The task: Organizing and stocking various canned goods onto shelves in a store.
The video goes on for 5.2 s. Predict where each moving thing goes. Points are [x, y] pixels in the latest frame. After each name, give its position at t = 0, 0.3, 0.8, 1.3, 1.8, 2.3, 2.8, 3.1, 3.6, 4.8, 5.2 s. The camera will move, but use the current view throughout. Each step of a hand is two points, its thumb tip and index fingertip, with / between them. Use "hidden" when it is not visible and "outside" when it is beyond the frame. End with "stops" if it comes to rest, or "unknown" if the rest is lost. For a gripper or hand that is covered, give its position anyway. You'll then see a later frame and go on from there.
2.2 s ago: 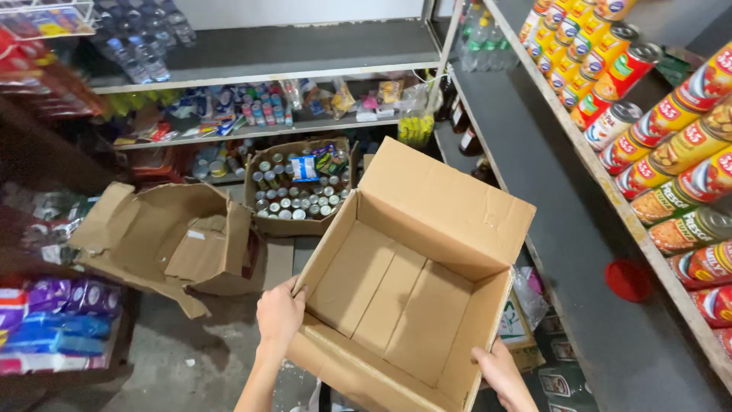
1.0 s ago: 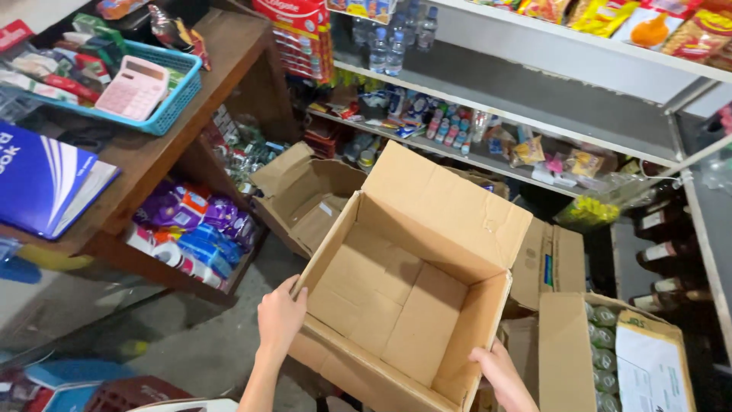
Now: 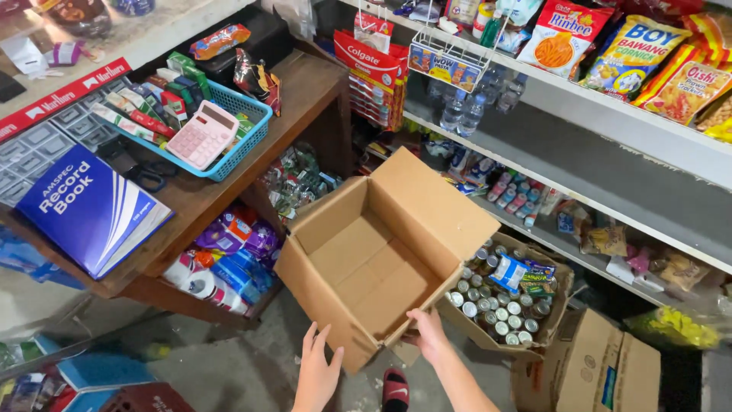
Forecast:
empty brown cardboard box: [377, 261] [375, 236] [375, 236] [375, 236] [375, 236] [375, 236] hidden hidden hidden hidden hidden
left hand: [341, 351]/[327, 328] [355, 337]/[345, 312] [404, 339]/[399, 306] [456, 401]/[468, 367] outside outside outside outside outside outside outside
right hand: [410, 314]/[418, 301] [409, 315]/[406, 306] [436, 347]/[433, 337] outside outside outside outside outside outside outside outside

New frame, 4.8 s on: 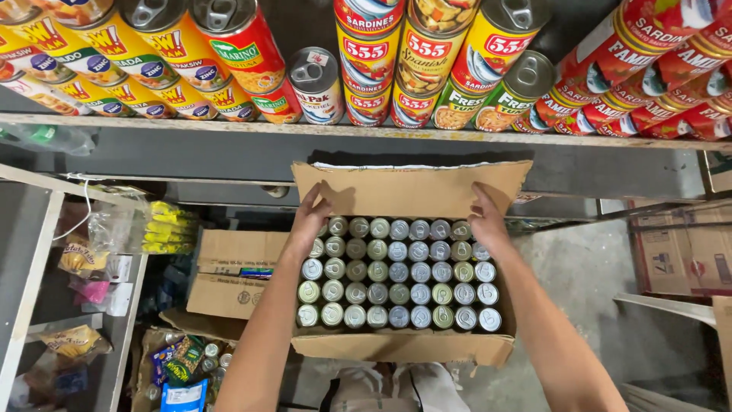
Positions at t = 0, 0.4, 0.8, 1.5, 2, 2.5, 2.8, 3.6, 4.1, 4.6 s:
JRS Express cardboard box of cans: [400, 270] [408, 270] [421, 269] stops
green Young's Town sardine can: [488, 319] [488, 319] [488, 319] [494, 319] [487, 312] [499, 316] [526, 312] [708, 278] outside outside
left hand: [330, 203]/[319, 184] [348, 229]/[337, 212] [400, 308]/[391, 287] [472, 330]/[468, 309] [482, 324]/[480, 299] [497, 326]/[486, 297] [530, 328]/[506, 291] [696, 319]/[666, 251] outside outside
right hand: [472, 219]/[474, 184] [478, 228]/[476, 202] [500, 288]/[497, 273] [490, 322]/[497, 312] [497, 315]/[497, 297] [521, 324]/[516, 305] [553, 322]/[540, 303] [731, 290]/outside outside outside

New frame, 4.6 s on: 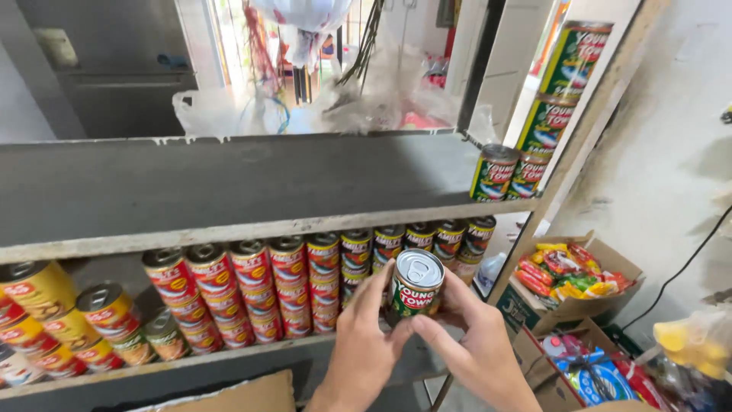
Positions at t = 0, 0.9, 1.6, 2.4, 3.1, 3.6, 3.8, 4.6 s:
green Young's Town sardine can: [414, 288] [524, 125] [522, 115] [526, 119] [552, 115] stops
left hand: [423, 320]/[390, 264] [513, 155]/[491, 106] [505, 146]/[486, 98] [509, 148]/[488, 102] [452, 217]/[443, 184] [312, 405]/[304, 384] outside outside
right hand: [418, 320]/[432, 266] [513, 147]/[536, 111] [535, 143]/[534, 119] [533, 160]/[531, 133] [498, 232]/[499, 219] [357, 369]/[353, 363] outside outside

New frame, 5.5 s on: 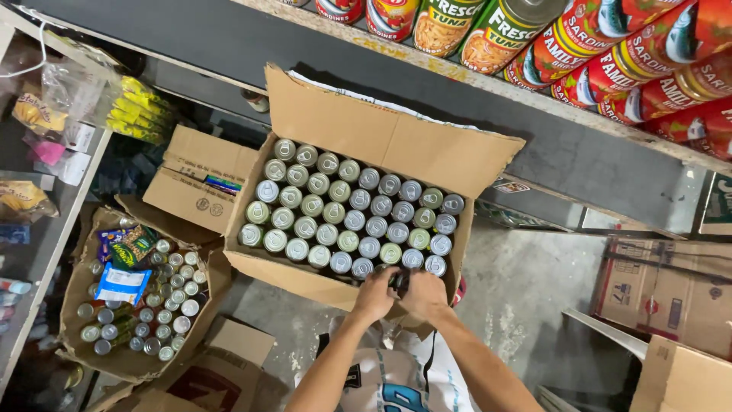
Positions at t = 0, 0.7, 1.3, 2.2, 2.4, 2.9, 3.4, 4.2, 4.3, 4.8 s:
green Young's Town sardine can: [399, 282] [430, 282] [577, 273] hidden hidden hidden hidden hidden hidden hidden
left hand: [391, 290]/[395, 266] [415, 251]/[441, 270] [548, 251]/[554, 241] unknown
right hand: [393, 294]/[414, 281] [444, 275]/[447, 252] [578, 297]/[593, 240] unknown

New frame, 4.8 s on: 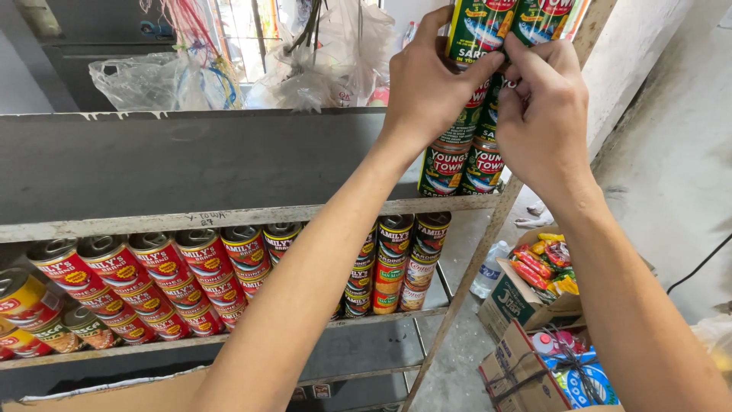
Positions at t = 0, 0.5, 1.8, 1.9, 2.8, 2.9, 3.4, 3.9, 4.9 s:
green Young's Town sardine can: [480, 25] [481, 28] [472, 35] [472, 34] [480, 36] [505, 38] stops
left hand: [500, 60]/[461, 10] [492, 54]/[459, 20] [479, 43]/[461, 24] [480, 46]/[461, 24] [455, 30]/[439, 2] [433, 42]/[419, 17] [246, 307]/[250, 281] outside outside
right hand: [515, 91]/[507, 47] [526, 81]/[510, 28] [513, 86]/[496, 35] [516, 90]/[497, 46] [528, 112]/[509, 72] [526, 120]/[508, 90] [311, 349]/[300, 351] outside outside

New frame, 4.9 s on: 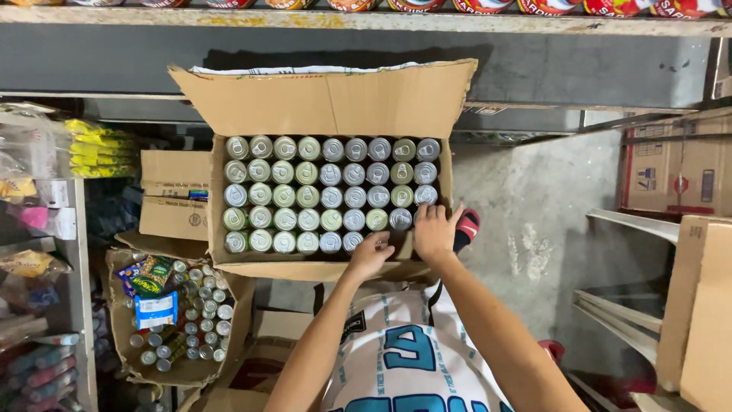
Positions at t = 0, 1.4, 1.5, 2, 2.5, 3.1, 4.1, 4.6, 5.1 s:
green Young's Town sardine can: [379, 243] outside outside hidden hidden hidden hidden hidden hidden
left hand: [393, 249]/[388, 233] outside outside unknown
right hand: [423, 228]/[428, 205] outside outside unknown

